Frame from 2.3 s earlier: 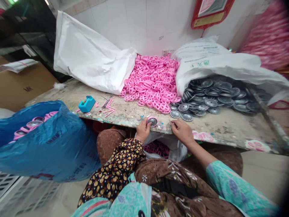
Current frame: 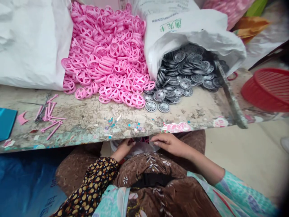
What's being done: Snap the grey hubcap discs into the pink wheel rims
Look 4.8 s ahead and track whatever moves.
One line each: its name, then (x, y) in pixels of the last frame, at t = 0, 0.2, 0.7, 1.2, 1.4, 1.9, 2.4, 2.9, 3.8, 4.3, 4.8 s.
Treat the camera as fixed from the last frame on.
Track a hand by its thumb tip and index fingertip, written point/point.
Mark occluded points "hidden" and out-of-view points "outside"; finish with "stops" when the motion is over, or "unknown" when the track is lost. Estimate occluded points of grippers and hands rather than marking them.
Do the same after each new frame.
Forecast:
white plastic collecting bag: (139, 145) (139, 145) (139, 145) (138, 146) (137, 146) (138, 147) (138, 146) (140, 153) stops
pink wheel rim: hidden hidden hidden hidden hidden hidden hidden (133, 102) (137, 116) (138, 117) (139, 120)
grey hubcap disc: hidden hidden hidden hidden hidden hidden hidden hidden hidden (143, 99) (146, 105)
left hand: (137, 143)/(137, 141) (137, 153)/(136, 156) (132, 152)/(130, 154) (133, 157)/(133, 158) (132, 161)/(131, 162) (129, 161)/(130, 162) (128, 158)/(131, 156) (128, 107)/(131, 105) (134, 116)/(132, 115) (136, 117)/(134, 108) (137, 122)/(134, 114)
right hand: (154, 144)/(149, 144) (154, 151)/(152, 153) (155, 153)/(159, 155) (153, 154)/(154, 153) (155, 155)/(154, 154) (157, 155)/(154, 157) (158, 147)/(153, 149) (138, 107)/(135, 103) (145, 98)/(145, 99) (143, 100)/(144, 93) (148, 101)/(152, 103)

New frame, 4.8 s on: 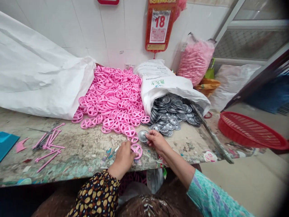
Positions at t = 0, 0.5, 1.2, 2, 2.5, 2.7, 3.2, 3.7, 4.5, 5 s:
pink wheel rim: (136, 151) (135, 142) (137, 141) hidden hidden hidden hidden hidden hidden hidden
grey hubcap disc: (144, 136) (140, 139) (137, 144) hidden hidden hidden hidden hidden hidden hidden
pink wheel rim: hidden hidden hidden hidden (131, 146) (132, 147) (135, 144) (134, 162) hidden hidden
grey hubcap disc: (147, 139) (147, 139) (147, 139) (147, 139) (148, 134) (135, 141) (135, 146) (134, 166) hidden hidden
pink wheel rim: hidden hidden hidden (133, 137) (133, 137) (133, 137) (133, 137) (133, 137) (133, 140) (131, 147)
left hand: (135, 153)/(133, 145) (135, 137)/(134, 136) (145, 149)/(137, 141) (126, 140)/(129, 138) (128, 149)/(128, 145) (131, 152)/(127, 142) (135, 146)/(132, 141) (136, 159)/(135, 159) (134, 139)/(131, 127) (135, 128)/(129, 123)
right hand: (145, 134)/(148, 135) (142, 135)/(144, 133) (139, 142)/(137, 138) (145, 154)/(142, 152) (149, 136)/(146, 135) (139, 139)/(136, 138) (135, 146)/(134, 138) (136, 163)/(133, 155) (141, 138)/(143, 128) (140, 123)/(143, 119)

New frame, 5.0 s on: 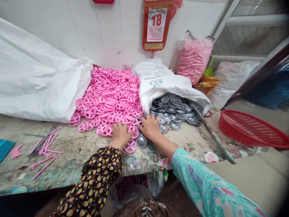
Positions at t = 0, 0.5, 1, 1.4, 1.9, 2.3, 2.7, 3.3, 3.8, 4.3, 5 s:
pink wheel rim: hidden (132, 134) (128, 135) (132, 141) (134, 180) hidden hidden hidden hidden hidden hidden
grey hubcap disc: (141, 142) (141, 143) (140, 137) (134, 140) (136, 180) hidden hidden hidden hidden hidden hidden
pink wheel rim: (130, 146) (130, 146) (130, 146) (130, 146) (130, 146) (130, 149) (128, 144) (133, 148) (131, 177) hidden hidden
grey hubcap disc: hidden hidden hidden hidden (147, 135) (148, 135) (143, 136) (133, 152) (132, 178) hidden hidden
pink wheel rim: hidden hidden hidden hidden hidden hidden hidden hidden (129, 133) (131, 132) (125, 139)
grey hubcap disc: hidden hidden hidden hidden hidden hidden hidden hidden (142, 138) (141, 135) (129, 140)
left hand: (133, 130)/(127, 125) (132, 133)/(131, 130) (125, 134)/(123, 133) (130, 140)/(129, 138) (127, 158)/(127, 156) (132, 152)/(130, 143) (126, 141)/(128, 141) (135, 152)/(134, 143) (128, 161)/(128, 152) (128, 135)/(130, 135) (127, 146)/(127, 137)
right hand: (138, 125)/(142, 120) (140, 141)/(141, 135) (139, 136)/(142, 135) (133, 140)/(134, 136) (135, 177)/(133, 172) (148, 135)/(149, 132) (143, 141)/(143, 129) (134, 149)/(132, 142) (134, 171)/(132, 163) (142, 140)/(141, 135) (132, 136)/(135, 137)

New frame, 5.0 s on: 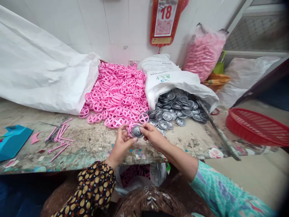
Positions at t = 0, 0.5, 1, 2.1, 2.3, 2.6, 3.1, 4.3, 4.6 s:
pink wheel rim: (134, 130) (136, 130) (136, 162) hidden hidden hidden hidden hidden hidden
grey hubcap disc: (137, 131) (136, 132) (136, 163) hidden hidden hidden hidden hidden hidden
pink wheel rim: hidden hidden (130, 126) (132, 125) (136, 127) (138, 132) (139, 144) hidden hidden
grey hubcap disc: hidden hidden (148, 130) (145, 127) (138, 124) (138, 135) (138, 148) hidden hidden
pink wheel rim: hidden hidden hidden hidden hidden hidden (131, 125) (136, 134) (136, 136)
grey hubcap disc: hidden hidden hidden hidden hidden hidden (148, 128) (136, 136) (136, 139)
left hand: (135, 136)/(134, 128) (137, 132)/(137, 129) (137, 158)/(138, 154) (132, 125)/(132, 126) (133, 124)/(133, 122) (137, 133)/(133, 129) (139, 145)/(137, 142) (133, 136)/(130, 131) (133, 138)/(132, 134)
right hand: (139, 127)/(142, 129) (138, 130)/(137, 122) (137, 160)/(136, 155) (145, 124)/(144, 123) (141, 121)/(142, 121) (140, 133)/(138, 128) (140, 146)/(139, 143) (138, 136)/(137, 133) (139, 139)/(138, 129)

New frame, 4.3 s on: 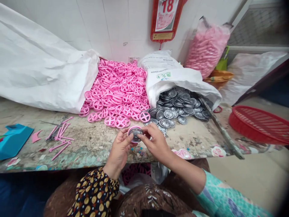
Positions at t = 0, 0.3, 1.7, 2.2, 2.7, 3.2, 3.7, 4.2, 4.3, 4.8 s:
pink wheel rim: (136, 133) (136, 135) (141, 150) (142, 150) (144, 142) (140, 147) hidden hidden hidden hidden
grey hubcap disc: (136, 135) (136, 138) (142, 150) (142, 150) (143, 142) (140, 150) hidden hidden hidden hidden
pink wheel rim: hidden hidden hidden hidden hidden hidden hidden (132, 130) (136, 134) (136, 129)
grey hubcap disc: hidden hidden hidden hidden hidden hidden (152, 139) (144, 129) (140, 127) (140, 127)
right hand: (139, 135)/(138, 133) (140, 139)/(139, 128) (142, 145)/(144, 144) (142, 146)/(144, 144) (146, 139)/(147, 138) (142, 151)/(141, 145) (151, 144)/(150, 136) (146, 127)/(146, 129) (142, 125)/(144, 128) (142, 125)/(143, 126)

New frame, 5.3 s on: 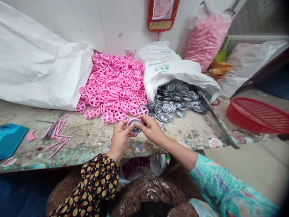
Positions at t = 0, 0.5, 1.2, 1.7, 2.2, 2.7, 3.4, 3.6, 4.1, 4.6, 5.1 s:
pink wheel rim: (135, 125) (135, 164) hidden hidden hidden hidden hidden hidden hidden hidden hidden
grey hubcap disc: (135, 128) (135, 167) hidden hidden hidden hidden hidden hidden hidden hidden hidden
pink wheel rim: (121, 116) (121, 116) (124, 118) (128, 123) (132, 126) (138, 130) hidden hidden hidden hidden hidden
grey hubcap disc: hidden hidden hidden (147, 118) (133, 123) (137, 130) hidden hidden hidden hidden hidden
pink wheel rim: (143, 111) (143, 111) (138, 124) (139, 125) hidden hidden (139, 124) (137, 125) (135, 123) (137, 151) hidden
grey hubcap disc: hidden hidden hidden hidden hidden hidden hidden (147, 117) (135, 125) (137, 152) hidden
left hand: (136, 124)/(132, 123) (129, 135)/(128, 132) (125, 120)/(124, 117) (123, 122)/(125, 122) (134, 124)/(133, 121) (142, 133)/(138, 127) (141, 127)/(137, 119) (139, 127)/(135, 120) (135, 123)/(134, 120) (137, 143)/(135, 143) (125, 122)/(126, 120)
right hand: (136, 124)/(135, 121) (141, 153)/(136, 146) (142, 119)/(141, 116) (149, 118)/(147, 116) (139, 128)/(133, 120) (138, 130)/(140, 125) (144, 118)/(146, 114) (145, 114)/(146, 112) (137, 121)/(138, 118) (138, 146)/(136, 143) (155, 132)/(155, 124)

